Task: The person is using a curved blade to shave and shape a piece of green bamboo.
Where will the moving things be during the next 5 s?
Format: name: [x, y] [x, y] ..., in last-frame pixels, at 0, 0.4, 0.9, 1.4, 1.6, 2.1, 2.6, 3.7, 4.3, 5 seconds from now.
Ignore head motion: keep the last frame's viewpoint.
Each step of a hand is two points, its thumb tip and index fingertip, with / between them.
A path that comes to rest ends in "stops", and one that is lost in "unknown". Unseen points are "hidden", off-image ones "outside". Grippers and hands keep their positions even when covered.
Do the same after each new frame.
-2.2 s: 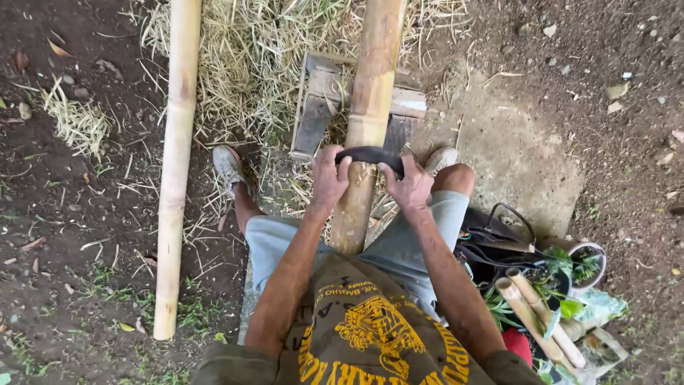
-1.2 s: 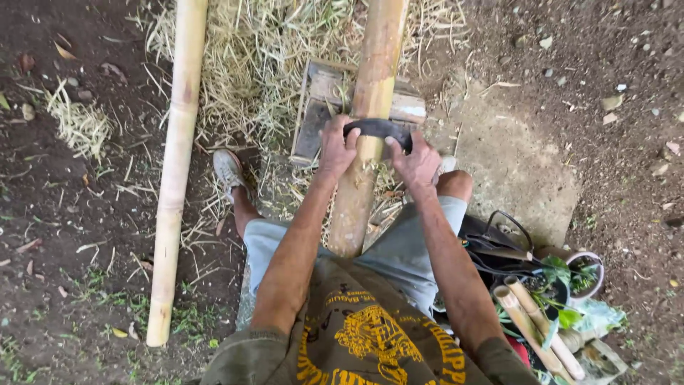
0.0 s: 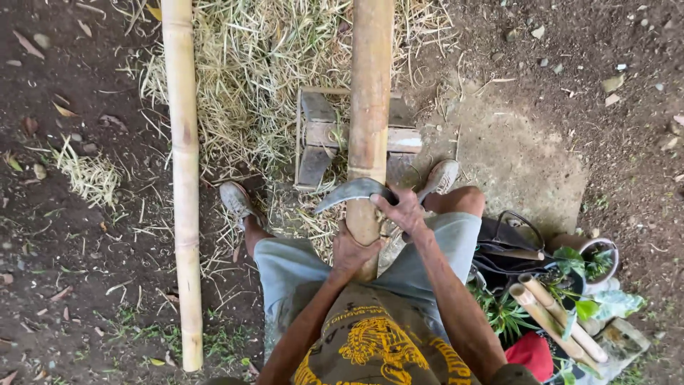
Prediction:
curved metal blade: [360, 188] [378, 127] [372, 98] [373, 122] [374, 133] [383, 121] [386, 108] [373, 105] [374, 85] [375, 94]
thick bamboo pole: [369, 137] [391, 149] [416, 156] stops
left hand: [381, 240]/[350, 222] [376, 192]/[361, 173] [355, 102]/[345, 89] [356, 130]/[345, 118] [358, 143]/[346, 133] [357, 125]/[354, 115] [360, 105]/[352, 96] [346, 105]/[338, 99] [351, 85]/[342, 79] [352, 89]/[340, 76]
right hand: [372, 198]/[381, 180] [396, 141]/[410, 151] [381, 107]/[396, 109] [381, 133]/[397, 135] [382, 142]/[401, 142] [403, 139]/[409, 131] [398, 124]/[411, 128] [384, 120]/[399, 126] [386, 104]/[399, 113] [389, 109]/[399, 113]

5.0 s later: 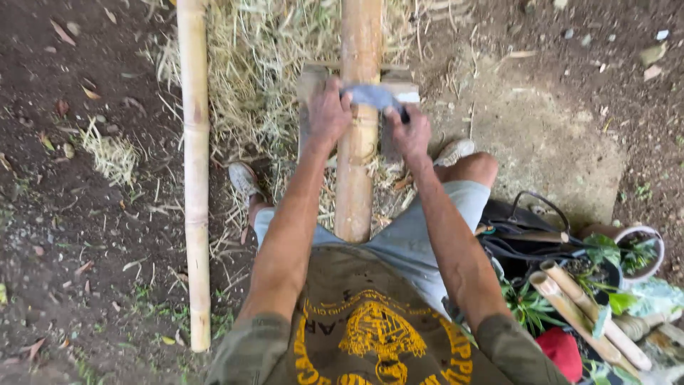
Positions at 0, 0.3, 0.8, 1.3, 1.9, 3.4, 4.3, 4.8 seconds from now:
curved metal blade: [373, 95] [370, 88] [367, 109] [368, 140] [366, 117] [370, 110] [370, 137] [372, 135]
left hand: [349, 91]/[338, 79] [344, 84]/[334, 76] [342, 111]/[332, 104] [345, 141]/[337, 135] [342, 122]/[334, 115] [343, 115]/[335, 107] [344, 141]/[338, 135] [351, 139]/[347, 128]
right hand: [387, 110]/[399, 114] [382, 103]/[398, 106] [380, 123]/[398, 123] [382, 156]/[397, 160] [381, 128]/[397, 129] [381, 123]/[397, 123] [386, 146]/[401, 149] [382, 143]/[397, 137]

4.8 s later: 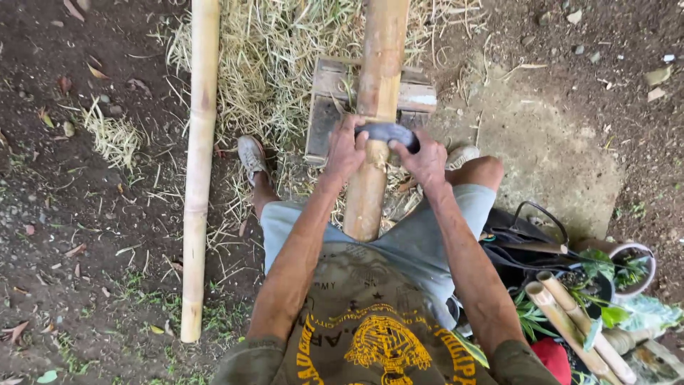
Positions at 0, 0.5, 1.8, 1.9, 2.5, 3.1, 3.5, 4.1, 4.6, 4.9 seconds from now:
curved metal blade: [386, 132] [399, 84] [392, 108] [392, 109] [389, 102] [392, 73] [394, 71] [390, 82] [388, 90] [385, 118]
left hand: [365, 134]/[361, 122] [373, 82]/[374, 74] [365, 108]/[364, 100] [364, 108]/[363, 101] [365, 104]/[359, 103] [370, 76]/[362, 73] [370, 67]/[364, 66] [368, 88]/[361, 87] [366, 94]/[360, 93] [364, 117]/[355, 114]
right hand: [395, 140]/[411, 136] [401, 96]/[426, 101] [396, 119]/[417, 116] [395, 119]/[415, 114] [388, 113]/[418, 109] [394, 87]/[423, 85] [395, 81]/[424, 81] [390, 91]/[422, 92] [387, 105]/[413, 102] [386, 124]/[413, 119]

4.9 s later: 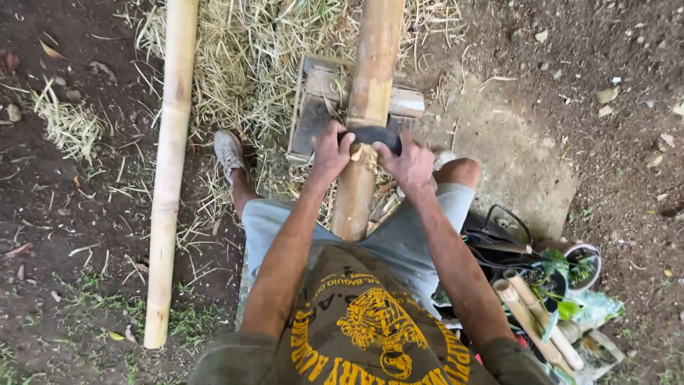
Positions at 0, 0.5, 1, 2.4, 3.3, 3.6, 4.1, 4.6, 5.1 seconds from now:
curved metal blade: [372, 135] [374, 129] [380, 123] [366, 152] [361, 153] [373, 121] [367, 156] [375, 130] [376, 146]
left hand: [351, 133]/[342, 130] [354, 127]/[346, 123] [361, 112]/[353, 105] [348, 148]/[340, 144] [341, 154]/[333, 152] [353, 121]/[346, 116] [346, 158]/[338, 153] [351, 133]/[346, 127] [352, 147]/[348, 140]
right hand: [375, 141]/[400, 138] [378, 137]/[402, 137] [382, 124]/[407, 119] [374, 159]/[394, 161] [365, 161]/[388, 163] [376, 128]/[400, 128] [370, 165]/[392, 165] [377, 138]/[400, 133] [378, 155]/[402, 155]

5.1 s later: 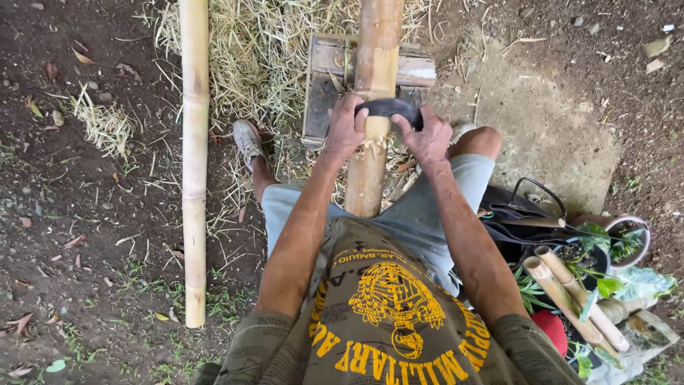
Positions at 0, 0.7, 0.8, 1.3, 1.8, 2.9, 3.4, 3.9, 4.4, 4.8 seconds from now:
curved metal blade: [390, 107] [380, 137] [377, 131] [364, 158] [379, 131] [395, 70] [385, 106] [386, 69] [385, 94] [384, 86]
thick bamboo pole: [375, 92] [375, 92] [376, 110] [371, 117] [380, 107] [381, 113] stops
left hand: [365, 111]/[361, 103] [358, 174]/[343, 156] [366, 189]/[347, 167] [378, 219]/[372, 201] [382, 205]/[353, 184] [374, 72]/[368, 57] [363, 112]/[352, 98] [362, 75]/[352, 61] [362, 98]/[352, 81] [361, 91]/[352, 81]
right hand: [392, 116]/[418, 114] [389, 149]/[414, 153] [389, 143]/[414, 148] [379, 171]/[391, 166] [391, 145]/[409, 149] [411, 92]/[426, 82] [405, 129]/[417, 120] [402, 91]/[413, 85] [403, 119]/[414, 115] [399, 110]/[408, 108]

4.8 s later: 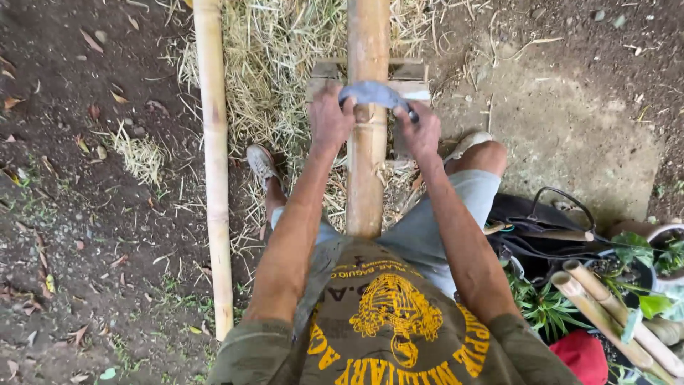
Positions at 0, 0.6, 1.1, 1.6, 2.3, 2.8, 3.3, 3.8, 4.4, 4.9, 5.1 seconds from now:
curved metal blade: [375, 92] [374, 120] [380, 81] [378, 118] [374, 179] [373, 87] [371, 77] [370, 104] [367, 134] [365, 128] [368, 121]
left hand: [352, 100]/[343, 91] [349, 129]/[342, 118] [361, 85]/[351, 72] [355, 126]/[345, 116] [347, 189]/[340, 180] [348, 95]/[344, 94] [346, 86]/[340, 84] [346, 112]/[340, 102] [344, 144]/[342, 140] [342, 135]/[333, 126] [343, 130]/[336, 123]
right hand: [393, 113]/[404, 110] [395, 141]/[404, 135] [397, 106]/[401, 106] [396, 138]/[406, 134] [396, 190]/[402, 185] [393, 96]/[409, 103] [390, 89]/[404, 87] [391, 112]/[408, 115] [386, 141]/[403, 142] [386, 138]/[400, 136] [387, 133]/[402, 130]

